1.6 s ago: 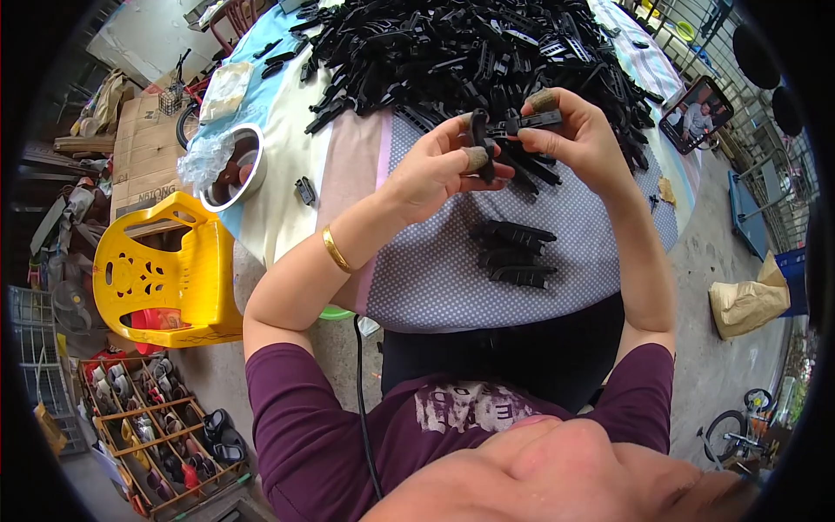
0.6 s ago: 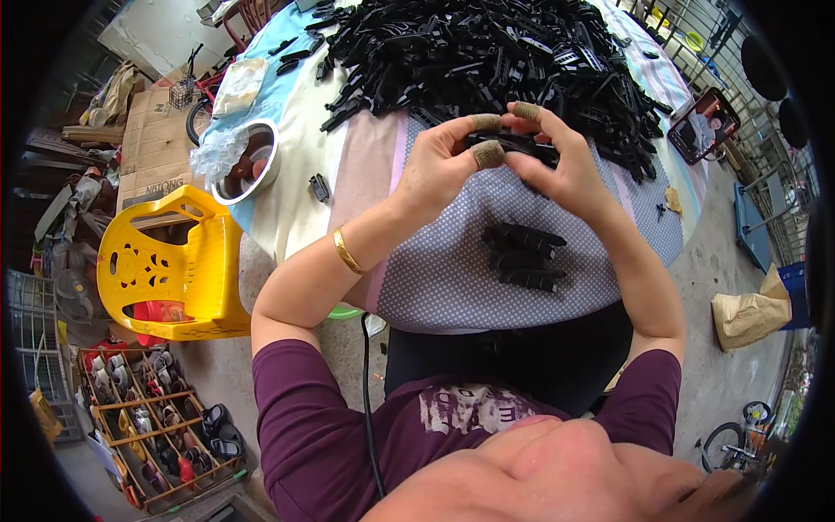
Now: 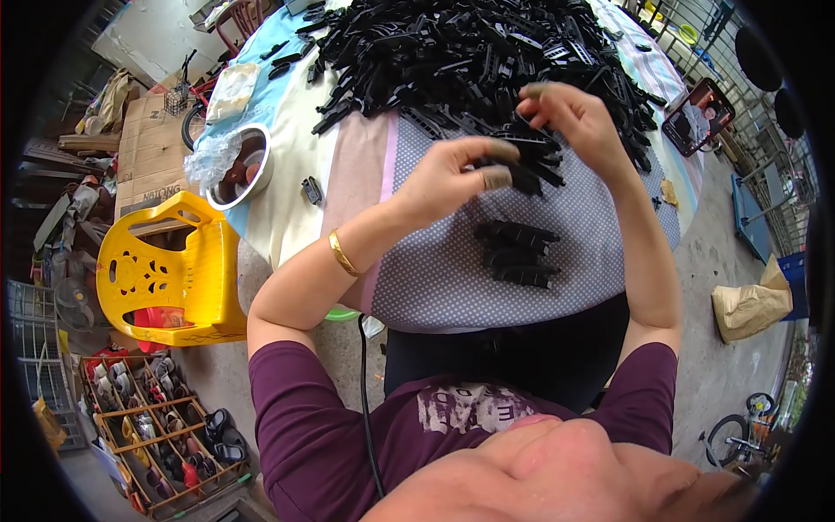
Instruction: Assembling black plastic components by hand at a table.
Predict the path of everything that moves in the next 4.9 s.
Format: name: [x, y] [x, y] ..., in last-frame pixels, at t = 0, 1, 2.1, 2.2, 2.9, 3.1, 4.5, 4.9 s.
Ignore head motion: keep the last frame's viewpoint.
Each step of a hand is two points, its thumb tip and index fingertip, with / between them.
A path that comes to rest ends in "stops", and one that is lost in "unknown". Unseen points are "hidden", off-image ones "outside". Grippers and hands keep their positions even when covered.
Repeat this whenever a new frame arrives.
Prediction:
black plastic clip half: [513, 170] [519, 213] [519, 213] [519, 213] hidden hidden hidden hidden
black plastic clip half: [524, 179] [525, 214] [525, 214] [525, 214] hidden hidden hidden hidden
black plastic clip: hidden [515, 139] [509, 175] [499, 205] [512, 218] stops
black plastic clip: hidden hidden hidden hidden [503, 185] [501, 188] [503, 145] [499, 138]
left hand: [505, 181]/[513, 160] [473, 132]/[487, 142] [495, 193]/[504, 167] [501, 216]/[510, 191] [480, 188]/[495, 171] [480, 190]/[491, 172] [491, 153]/[490, 131] [497, 151]/[498, 122]
right hand: [527, 109]/[518, 97] [520, 152]/[507, 130] [535, 142]/[526, 127] [554, 144]/[546, 134] [550, 170]/[552, 159] [551, 166]/[549, 150] [506, 167]/[502, 134] [514, 155]/[506, 131]

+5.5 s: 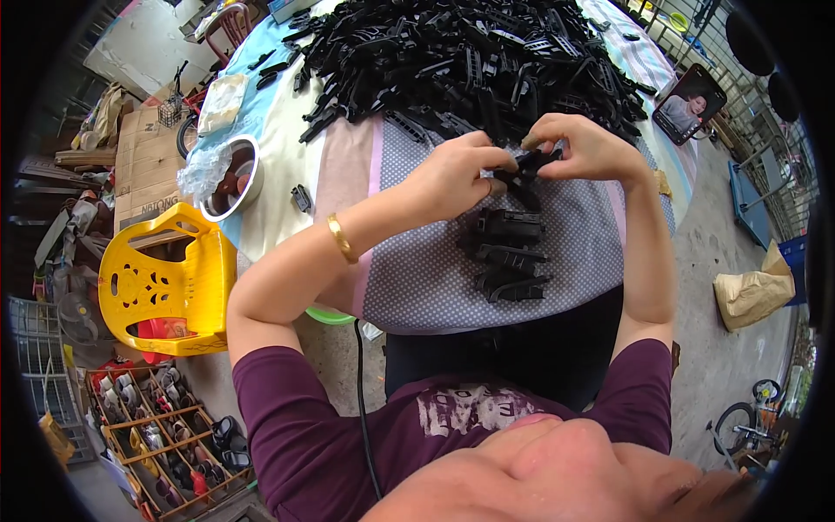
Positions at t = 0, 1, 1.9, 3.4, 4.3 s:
black plastic clip half: [515, 187] [494, 169] [494, 169] hidden hidden
black plastic clip: [536, 159] [514, 116] [495, 127] [504, 170] hidden
left hand: [498, 186]/[512, 174] [486, 134]/[485, 116] [488, 138]/[487, 91] [480, 175]/[492, 158] [499, 183]/[502, 173]
right hand: [546, 163]/[531, 145] [504, 131]/[499, 102] [504, 152]/[496, 107] [462, 31]/[463, 13] [388, 16]/outside

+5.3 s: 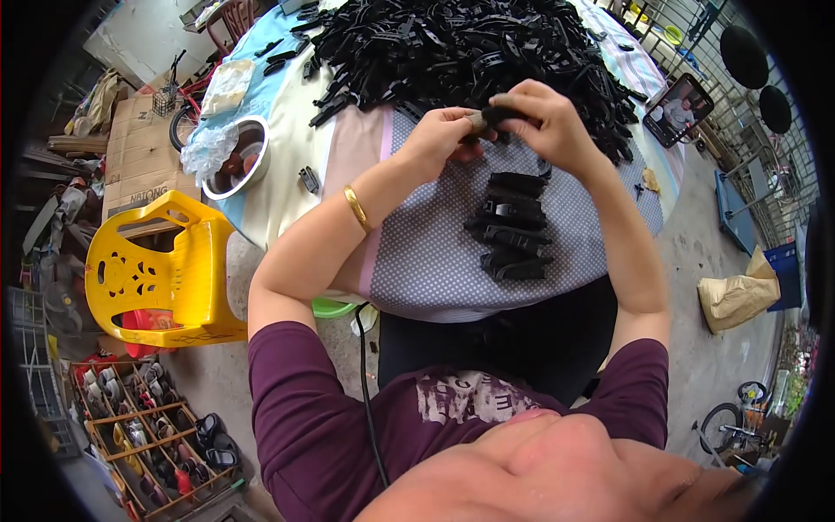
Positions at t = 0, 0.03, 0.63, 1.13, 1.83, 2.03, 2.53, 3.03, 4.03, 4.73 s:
black plastic clip: [497, 117] [498, 123] [506, 129] [507, 124] [531, 213] stops
black plastic clip: hidden hidden hidden hidden [499, 143] [502, 133] [500, 143] [490, 111] [495, 116] [512, 203]
left hand: [478, 117]/[489, 121] [477, 116]/[488, 121] [489, 141]/[493, 121] [493, 137]/[501, 110] [497, 119]/[498, 122] [491, 129]/[497, 124] [486, 140]/[495, 129] [475, 128]/[489, 106] [487, 127]/[494, 95] [471, 141]/[491, 127]
right hand: [509, 116]/[501, 95] [507, 128]/[497, 106] [514, 135]/[508, 94] [516, 138]/[514, 110] [517, 128]/[513, 114] [552, 73]/[533, 50] [518, 78]/[530, 46] [506, 105]/[498, 85] [503, 136]/[497, 108] [526, 156]/[526, 142]

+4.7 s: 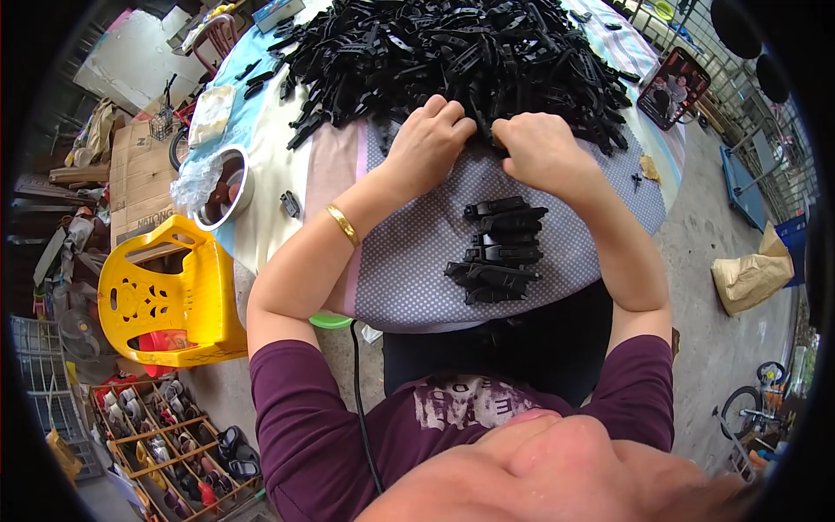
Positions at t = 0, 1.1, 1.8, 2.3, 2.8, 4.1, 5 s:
black plastic clip: hidden [463, 117] [460, 123] [476, 182] stops
black plastic clip: hidden hidden hidden [443, 141] [461, 111] [458, 118] [486, 202]
left hand: [448, 146]/[467, 129] [457, 126]/[461, 105] [460, 139]/[471, 105] [428, 152]/[439, 136] [458, 135]/[449, 123] [452, 133]/[458, 91] [433, 132]/[430, 107]
right hand: [507, 156]/[506, 141] [470, 110]/[471, 84] [482, 132]/[479, 118] [512, 136]/[499, 111] [480, 99]/[461, 74] [472, 140]/[461, 116] [506, 98]/[497, 76]

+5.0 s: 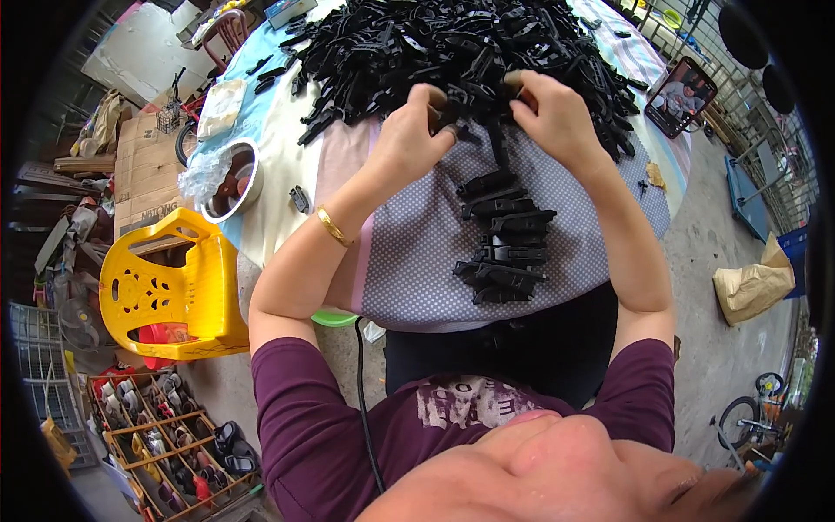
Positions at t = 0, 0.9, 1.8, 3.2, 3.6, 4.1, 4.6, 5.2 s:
black plastic clip: [447, 115] [471, 112] [483, 191] stops
black plastic clip: hidden hidden [531, 145] [479, 121] [474, 116] [512, 183] hidden hidden
left hand: [443, 132]/[441, 107] [463, 120]/[465, 96] [485, 162]/[499, 148] [457, 115]/[468, 111] [468, 129]/[469, 95] [496, 188]/[507, 171] [447, 127]/[463, 106] [446, 114]/[462, 112]
right hand: [517, 100]/[508, 78] [483, 117]/[485, 85] [549, 152]/[545, 135] [484, 128]/[473, 102] [483, 142]/[474, 104] [520, 90]/[511, 82] [513, 126]/[512, 100] [493, 114]/[490, 93]

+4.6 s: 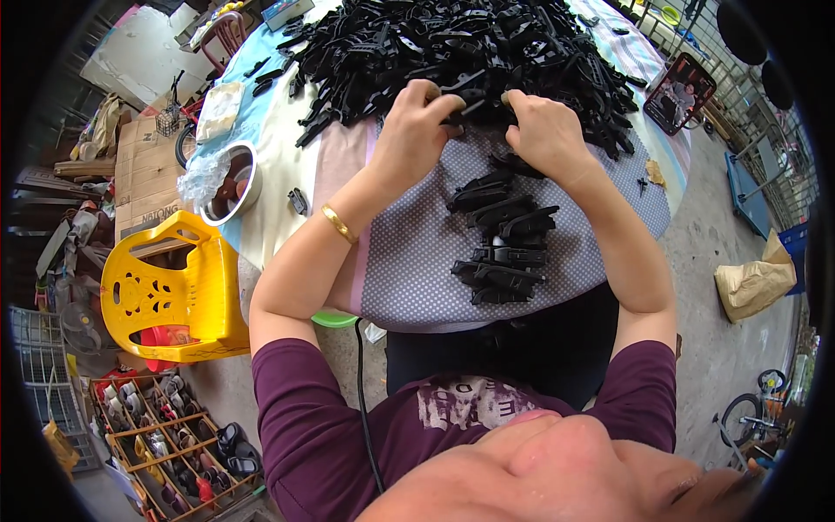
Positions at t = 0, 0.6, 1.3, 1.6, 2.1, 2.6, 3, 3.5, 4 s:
black plastic clip: hidden [463, 127] [487, 159] [479, 137] [478, 130] [468, 117] [498, 147] [505, 211] [505, 211]
left hand: [445, 127]/[460, 106] [443, 114]/[460, 112] [467, 142]/[482, 143] [456, 125]/[470, 125] [466, 129]/[477, 124] [467, 130]/[460, 90] [492, 160]/[500, 124] [459, 113]/[462, 102] [447, 153]/[462, 146]
right hand: [511, 126]/[510, 99] [490, 113]/[487, 93] [512, 117]/[493, 96] [506, 91]/[498, 69] [472, 140]/[447, 85] [480, 145]/[471, 106] [517, 82]/[515, 85] [487, 135]/[482, 113] [484, 131]/[468, 117]

